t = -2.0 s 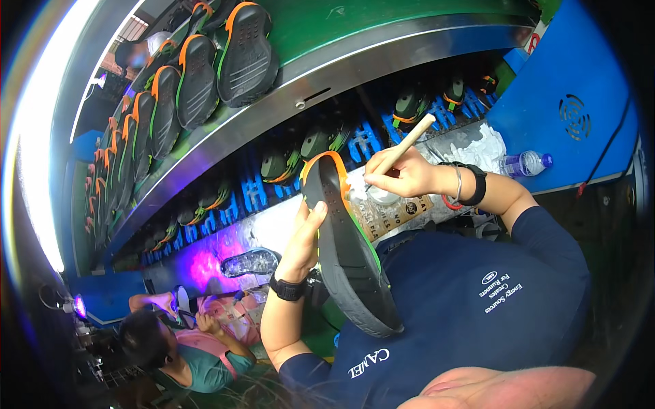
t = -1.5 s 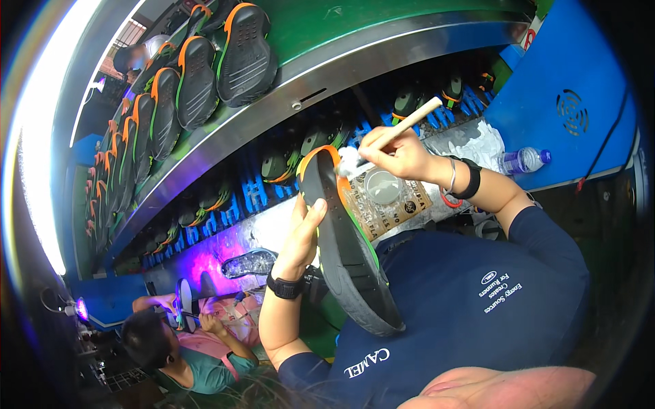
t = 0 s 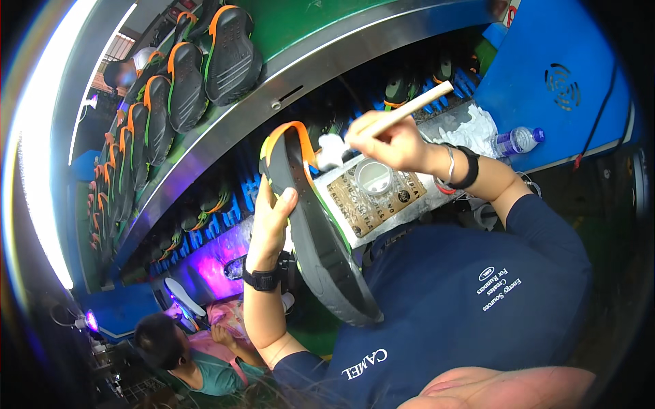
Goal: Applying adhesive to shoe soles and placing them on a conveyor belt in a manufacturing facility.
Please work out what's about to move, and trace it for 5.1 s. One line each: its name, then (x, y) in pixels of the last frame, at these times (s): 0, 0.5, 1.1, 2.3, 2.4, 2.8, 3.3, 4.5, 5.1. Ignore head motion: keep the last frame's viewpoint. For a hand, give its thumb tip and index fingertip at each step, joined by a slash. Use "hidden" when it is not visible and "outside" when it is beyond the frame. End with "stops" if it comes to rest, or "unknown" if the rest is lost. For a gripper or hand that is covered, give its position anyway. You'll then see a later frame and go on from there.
wooden-handled glue brush: (387, 123) (390, 110) (537, 122) (493, 113) (493, 113) (443, 116) (392, 157) (396, 137) (409, 147)
black sole with orange heel: (317, 230) (325, 226) (286, 44) hidden hidden hidden hidden hidden hidden
black sole with orange heel: (232, 58) (232, 58) hidden (238, 48) (237, 45) (267, 229) (319, 261) (271, 144) (258, 146)
left hand: (294, 191)/(282, 161) (303, 182)/(292, 155) outside (267, 73)/(192, 74) (256, 66)/(191, 73) (172, 255)/(162, 175) (281, 261)/(298, 234) (325, 209)/(298, 174) (324, 203)/(298, 175)
right hand: (355, 146)/(352, 142) (360, 135)/(358, 134) (512, 124)/(504, 120) (476, 120)/(470, 122) (473, 119)/(468, 122) (421, 133)/(420, 137) (385, 169)/(386, 167) (366, 162)/(361, 158) (384, 176)/(380, 174)

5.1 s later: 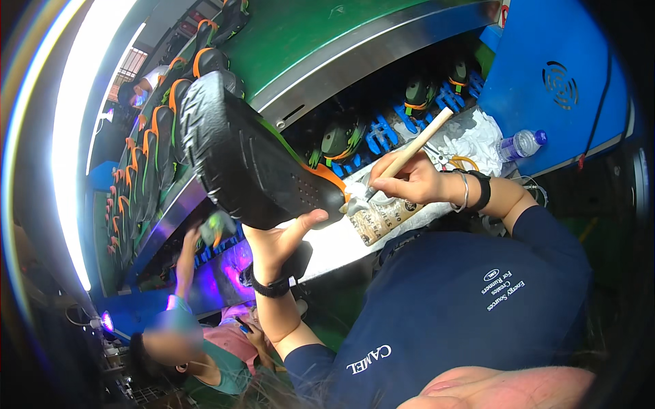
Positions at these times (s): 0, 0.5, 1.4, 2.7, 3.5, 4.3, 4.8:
wooden-handled glue brush: (402, 158) (407, 148) (389, 122) (581, 187) (523, 130) (401, 168) (410, 143)
black sole with orange heel: (261, 164) (274, 154) (306, 156) outside outside hidden hidden
black sole with orange heel: (213, 66) (213, 66) (213, 66) (213, 66) (225, 62) (335, 245) (315, 208)
left hand: (322, 212)/(298, 188) (316, 202)/(284, 168) (332, 196)/(305, 156) outside (231, 81)/(184, 106) (290, 249)/(304, 222) (328, 236)/(311, 209)
right hand: (378, 187)/(376, 185) (380, 167)/(377, 164) (359, 141)/(354, 140) (573, 181)/(570, 171) (507, 131)/(498, 128) (394, 179)/(396, 178) (394, 162)/(392, 165)

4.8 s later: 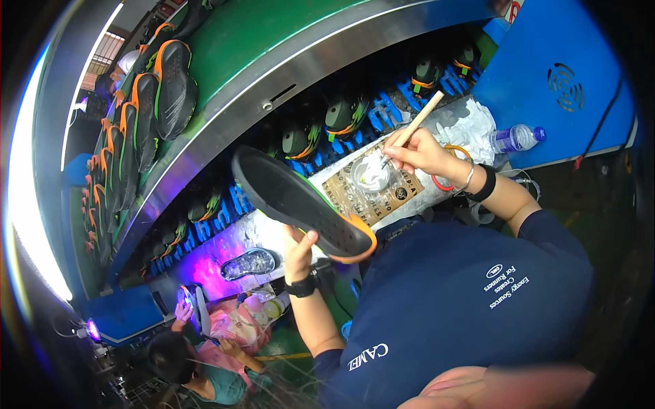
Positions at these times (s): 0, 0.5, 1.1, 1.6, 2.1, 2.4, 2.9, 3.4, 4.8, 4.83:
wooden-handled glue brush: (407, 133) (408, 151) (420, 173) (416, 149) (417, 151) (420, 156) (405, 131) (404, 87) (531, 126) (530, 125)
black sole with orange heel: (302, 204) (294, 157) (272, 161) (279, 148) (287, 148) (288, 151) (308, 157) (330, 163) outside outside
black sole with orange heel: (175, 90) (175, 90) (175, 90) (175, 90) (175, 90) (175, 90) (175, 90) (175, 90) (178, 70) (179, 68)
left hand: (317, 233)/(295, 203) (335, 218)/(306, 172) (327, 212)/(294, 175) (327, 207)/(290, 160) (319, 195)/(283, 148) (319, 197)/(283, 149) unknown
right hand: (389, 152)/(387, 156) (383, 177)/(381, 174) (392, 198)/(389, 195) (389, 171)/(388, 168) (393, 170)/(388, 169) (394, 180)/(388, 175) (374, 158)/(371, 155) (359, 105)/(355, 100) (514, 124)/(511, 116) (512, 123)/(509, 115)

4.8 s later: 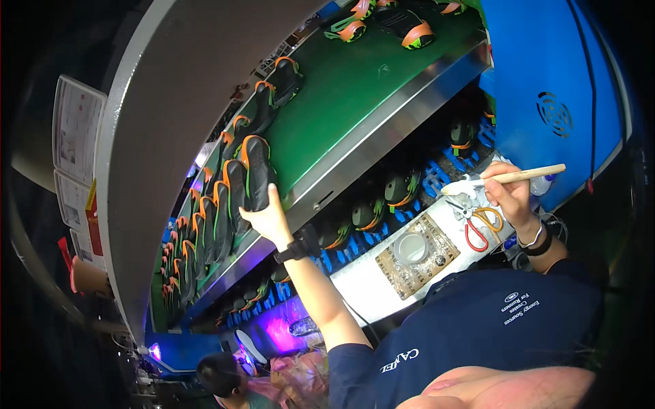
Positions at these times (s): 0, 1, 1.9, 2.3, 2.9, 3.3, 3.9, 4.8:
wooden-handled glue brush: (505, 178) (431, 226) (430, 214) (432, 222) (439, 214) (442, 209) (402, 228) (462, 232)
black sole with orange heel: (259, 174) (369, 291) (334, 223) (312, 230) (326, 218) (347, 221) (348, 247) (363, 237)
left hand: (272, 186)/(239, 209) (362, 300)/(367, 283) (369, 265)/(354, 238) (362, 260)/(344, 243) (367, 254)/(349, 235) (373, 251)/(349, 226) (363, 277)/(350, 246) (353, 251)/(352, 221)
right hand: (488, 183)/(484, 177) (425, 238)/(426, 234) (406, 235)/(403, 230) (410, 242)/(409, 238) (417, 234)/(414, 231) (420, 230)/(420, 228) (378, 244)/(376, 241) (437, 241)/(435, 241)

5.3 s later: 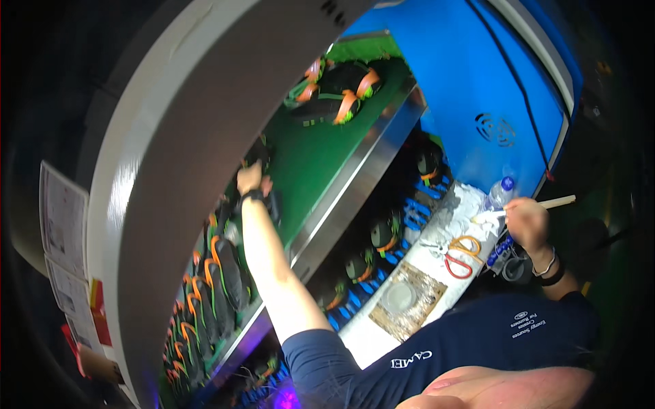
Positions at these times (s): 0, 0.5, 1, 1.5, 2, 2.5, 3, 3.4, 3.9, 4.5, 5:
wooden-handled glue brush: (527, 209) (524, 203) (479, 208) (482, 228) (413, 270) (409, 269) (401, 282) (392, 288) (401, 283) (400, 294) (415, 318)
black sole with orange heel: (258, 158) (266, 194) (291, 193) (293, 211) (366, 376) (378, 369) (383, 366) (380, 370) (379, 360) (380, 355) (365, 352)
left hand: (258, 160)/(256, 172) (253, 171)/(247, 166) (294, 227)/(261, 207) (288, 187)/(271, 180) (354, 365)/(365, 353) (368, 365)/(381, 354) (359, 355)/(377, 345) (356, 351)/(376, 342) (354, 344)/(369, 333) (356, 338)/(357, 320) (339, 340)/(330, 318)
right hand: (511, 213)/(508, 208) (507, 206)/(506, 205) (459, 221)/(454, 219) (464, 244)/(462, 241) (407, 282)/(407, 281) (401, 282)/(402, 279) (390, 302)/(387, 300) (380, 309)/(379, 307) (391, 308)/(389, 306) (388, 317)/(386, 315) (400, 344)/(398, 342)

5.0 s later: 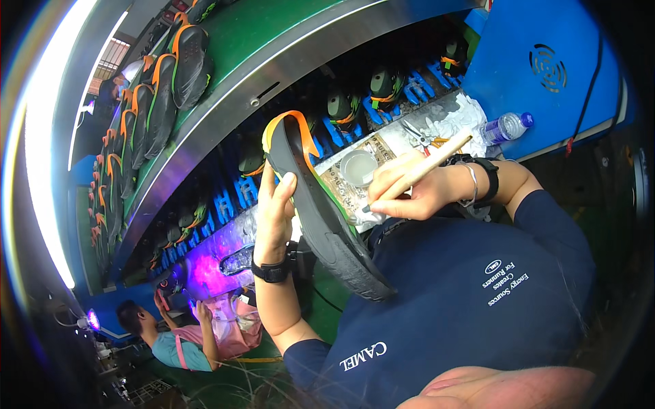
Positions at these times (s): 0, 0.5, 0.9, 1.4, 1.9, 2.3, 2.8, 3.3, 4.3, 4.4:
wooden-handled glue brush: (411, 178) (387, 100) (426, 97) (537, 145) (535, 149) (495, 108) (488, 103) (407, 124) (390, 120) (386, 121)
black sole with orange heel: (320, 210) (317, 223) (299, 199) hidden hidden hidden hidden hidden hidden hidden
black sole with orange heel: (214, 1) (214, 1) (214, 1) hidden hidden hidden outside (267, 173) (330, 226) (334, 227)
left hand: (292, 179)/(283, 151) (290, 187)/(291, 157) (264, 155)/(276, 142) outside outside outside outside (225, 168)/(244, 135) (303, 201)/(330, 193) (305, 198)/(333, 191)
right hand: (378, 210)/(377, 206) (356, 117)/(352, 117) (404, 108)/(396, 108) (517, 140)/(513, 137) (522, 141)/(518, 140) (484, 106)/(479, 105) (475, 101)/(470, 100) (388, 139)/(387, 139) (367, 137)/(363, 133) (365, 139)/(362, 136)

